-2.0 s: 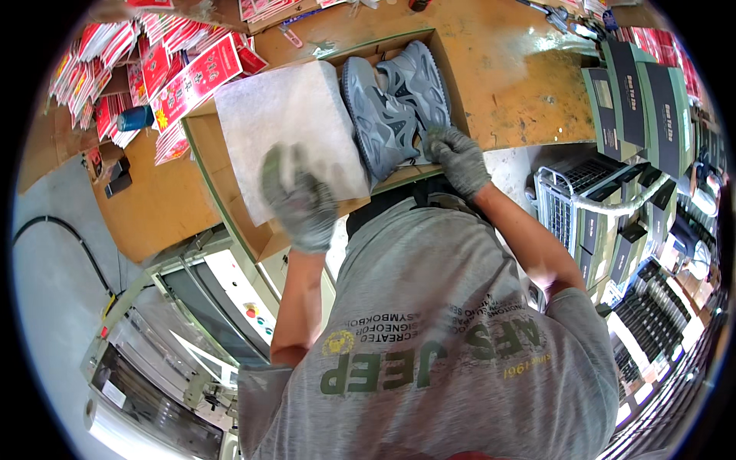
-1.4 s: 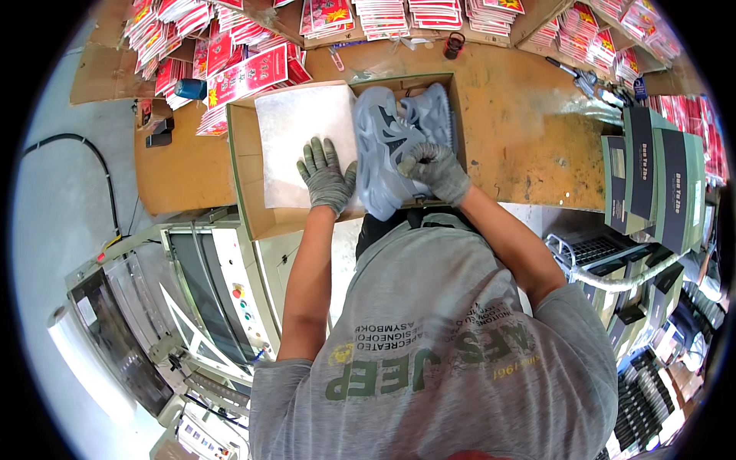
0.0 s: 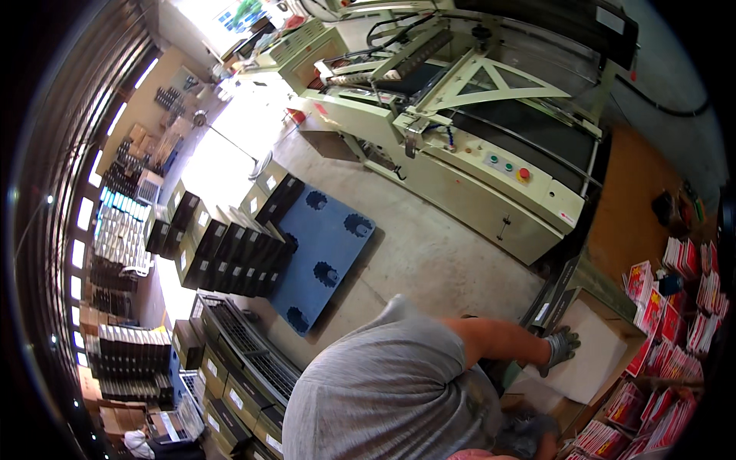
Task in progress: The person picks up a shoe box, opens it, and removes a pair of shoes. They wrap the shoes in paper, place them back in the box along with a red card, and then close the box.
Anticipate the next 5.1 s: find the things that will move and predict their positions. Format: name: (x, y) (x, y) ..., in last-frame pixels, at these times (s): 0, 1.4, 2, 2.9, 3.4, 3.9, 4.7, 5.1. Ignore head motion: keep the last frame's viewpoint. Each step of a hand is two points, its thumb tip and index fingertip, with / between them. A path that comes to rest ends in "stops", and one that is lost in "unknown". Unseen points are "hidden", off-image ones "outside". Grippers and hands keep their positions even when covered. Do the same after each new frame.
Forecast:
gray sneaker: hidden hidden hidden outside outside outside (481, 458) (477, 459)
gray sneaker with tag: (523, 437) (578, 345) (567, 372) outside outside outside (536, 445) (532, 445)
left hand: (541, 374)/(572, 353) (574, 359)/(581, 317) (576, 359)/(586, 325) outside/(577, 457) outside outside (520, 444)/(542, 435) (520, 448)/(537, 437)
right hand: (541, 409)/(548, 403) (562, 307)/(559, 299) (567, 370)/(563, 359) outside outside outside outside outside

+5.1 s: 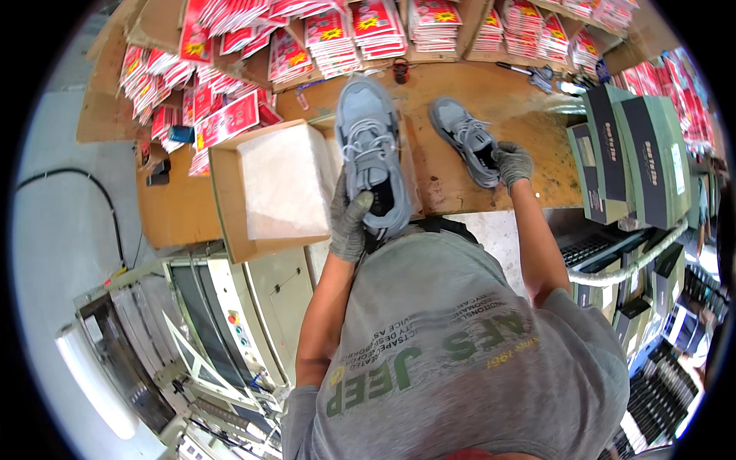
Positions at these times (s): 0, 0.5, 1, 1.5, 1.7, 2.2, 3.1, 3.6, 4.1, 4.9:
gray sneaker: (466, 140) (464, 146) (476, 176) (500, 164) (494, 140) (470, 118) (447, 132) (445, 169) (437, 149) (386, 182)
gray sneaker with tag: (373, 155) (394, 150) (409, 139) (438, 140) (416, 119) (386, 113) (373, 134) (345, 169) (343, 163) (340, 155)
white wrapping paper: (287, 182) (287, 182) (287, 182) (287, 182) (287, 182) (287, 182) (287, 182) (287, 182) (338, 169) (344, 167)
left hand: (370, 195)/(361, 160) (373, 176)/(380, 159) (419, 152)/(430, 143) (413, 165)/(424, 134) (392, 151)/(398, 123) (372, 167)/(360, 116) (382, 204)/(354, 146) (371, 195)/(331, 173) (382, 194)/(372, 183) (353, 181)/(324, 153)
right hand: (488, 150)/(495, 142) (472, 172)/(474, 169) (473, 188)/(493, 182) (474, 191)/(509, 163) (463, 180)/(505, 145) (482, 199)/(493, 126) (447, 222)/(481, 139) (461, 212)/(474, 176) (460, 188)/(476, 149) (386, 160)/(383, 129)

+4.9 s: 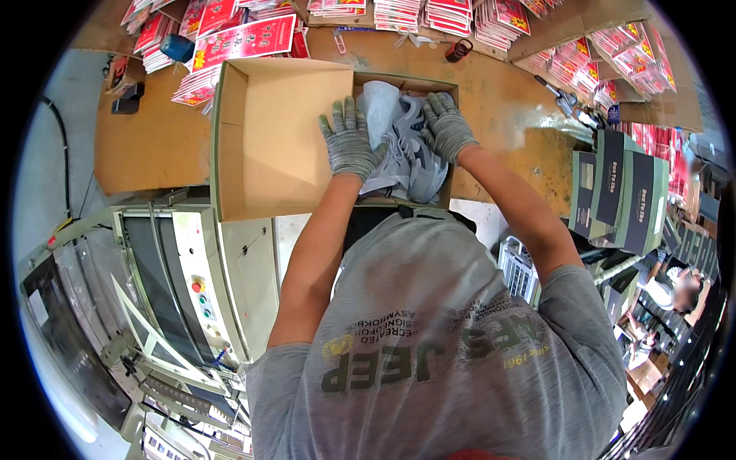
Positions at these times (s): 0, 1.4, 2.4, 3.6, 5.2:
olive green shoe box: (336, 140) (336, 140) (336, 140) (336, 140) (406, 128)
gray sneaker: (420, 155) (425, 133) (425, 133) (425, 133) hidden
white wrapping paper: (379, 129) (402, 117) (394, 127) (381, 135) hidden
left hand: (384, 146)/(358, 107) (381, 145)/(348, 106) (392, 146)/(366, 108) (380, 145)/(350, 106) (364, 197)/(345, 171)
right hand: (424, 133)/(428, 102) (409, 158)/(419, 127) (421, 160)/(430, 128) outside (479, 146)/(462, 140)

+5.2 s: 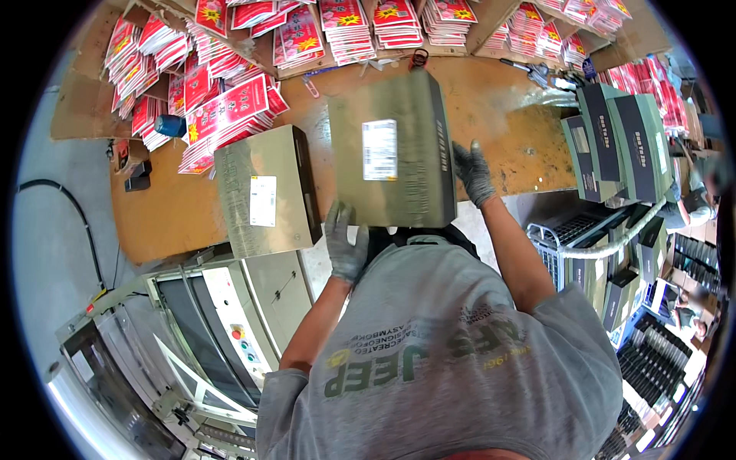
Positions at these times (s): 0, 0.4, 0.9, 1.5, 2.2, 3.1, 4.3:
olive green shoe box: (391, 149) (381, 143) (394, 145) (388, 156) (385, 154) (383, 151) (262, 182)
small red and black stamp: (420, 59) (420, 59) (420, 59) (434, 70) (408, 90) (430, 63) (436, 64)
left hand: (369, 221)/(346, 202) (397, 207)/(393, 201) (351, 141)/(326, 136) (356, 156)/(337, 166) (352, 157)/(337, 170) (353, 162)/(333, 173) (221, 281)/(232, 252)
right hand: (467, 147)/(452, 145) (422, 123)/(421, 106) (437, 170)/(445, 163) (420, 71)/(432, 66) (395, 102)/(413, 91) (418, 74)/(428, 66) (325, 212)/(321, 180)

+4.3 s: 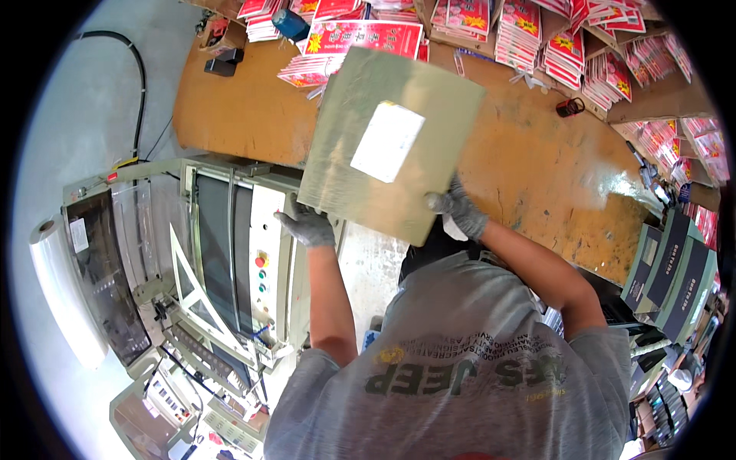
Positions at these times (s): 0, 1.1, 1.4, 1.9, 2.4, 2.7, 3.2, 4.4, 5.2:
olive green shoe box: (391, 144) (366, 121) stops
olive green shoe box: (688, 285) (688, 285) (689, 274) (690, 251) (614, 236) (520, 205) (536, 180) (545, 161) (518, 187)
left hand: (274, 213)/(296, 187) (427, 153)/(420, 139) (444, 168)/(433, 152) (431, 212)/(421, 193) (454, 204)/(442, 187) (491, 219)/(483, 204) (511, 184)/(499, 180) (539, 156)/(520, 143) (475, 226)/(465, 211)
right hand: (428, 200)/(432, 164) (606, 282)/(604, 281) (680, 334)/(674, 340) (692, 282)/(682, 271) (596, 284)/(595, 271) (565, 262)/(564, 258) (594, 240)/(585, 217) (605, 220)/(598, 198) (549, 242)/(545, 214)

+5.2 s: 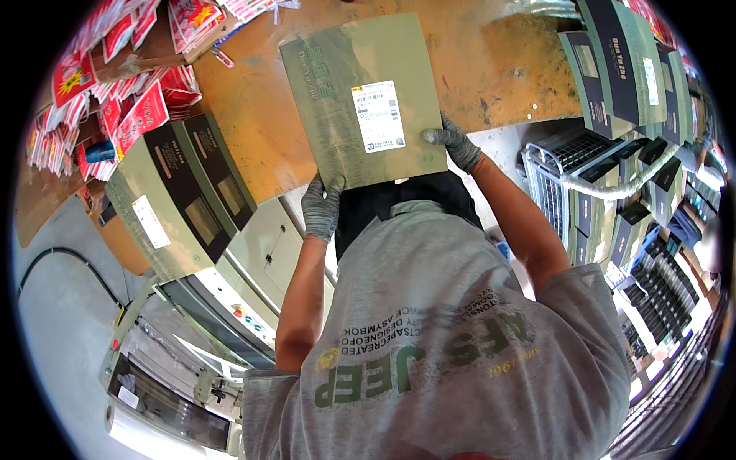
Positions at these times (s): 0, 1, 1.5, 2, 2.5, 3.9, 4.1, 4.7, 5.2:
olive green shoe box: (366, 101) (366, 101) (352, 114) (318, 98) (290, 120) (273, 142) stops
gray sneaker: hidden hidden hidden hidden (375, 83) (461, 36) (480, 63) (463, 50) (463, 50)
gray sneaker with tag: hidden hidden hidden hidden hidden (362, 101) (362, 101) (383, 103) (323, 127)
white wrapping paper: hidden hidden hidden hidden (317, 107) (273, 119) (282, 112) (280, 120) (220, 154)
left hand: (341, 177)/(329, 167) (342, 177)/(329, 165) (298, 185)/(284, 173) (305, 152)/(215, 78) (199, 185)/(164, 175) (280, 150)/(283, 159) (289, 144)/(292, 153) (286, 147)/(291, 153) (255, 158)/(209, 170)
right hand: (427, 137)/(415, 105) (428, 135)/(416, 104) (438, 116)/(401, 106) (436, 48)/(378, 54) (400, 86)/(404, 70) (469, 105)/(460, 101) (479, 82)/(479, 68) (379, 89)/(366, 84) (398, 135)/(396, 103)

